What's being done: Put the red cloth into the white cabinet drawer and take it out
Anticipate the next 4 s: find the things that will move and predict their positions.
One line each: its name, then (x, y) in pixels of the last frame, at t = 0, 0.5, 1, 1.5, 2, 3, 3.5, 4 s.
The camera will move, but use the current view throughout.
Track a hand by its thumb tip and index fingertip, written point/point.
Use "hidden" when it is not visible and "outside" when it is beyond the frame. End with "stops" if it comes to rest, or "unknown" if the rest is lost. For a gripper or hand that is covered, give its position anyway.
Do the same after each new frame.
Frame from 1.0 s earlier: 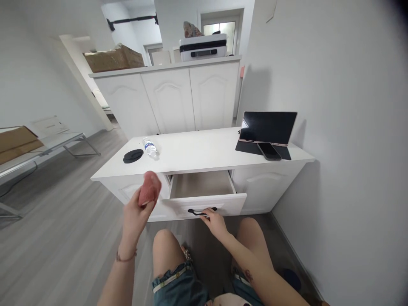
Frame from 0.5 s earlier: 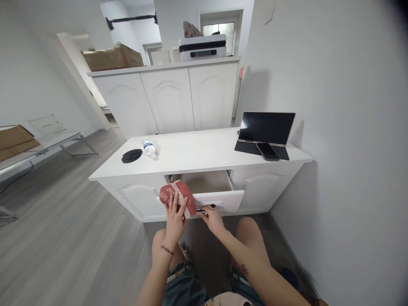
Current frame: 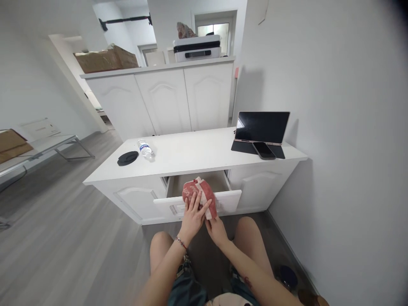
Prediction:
red cloth: (200, 196) (223, 195) (225, 205) (221, 213) (179, 219) (185, 203) (213, 198) (226, 198)
left hand: (202, 211)/(210, 199) (224, 214)/(233, 205) (227, 219)/(232, 214) (215, 223)/(222, 221) (181, 232)/(187, 220) (194, 216)/(197, 204) (218, 216)/(223, 208) (234, 217)/(238, 210)
right hand: (208, 219)/(204, 208) (242, 199)/(241, 193) (237, 188)/(233, 182) (229, 191)/(228, 192) (228, 192)/(228, 192) (230, 191)/(228, 192) (234, 189)/(230, 187) (239, 186)/(233, 182)

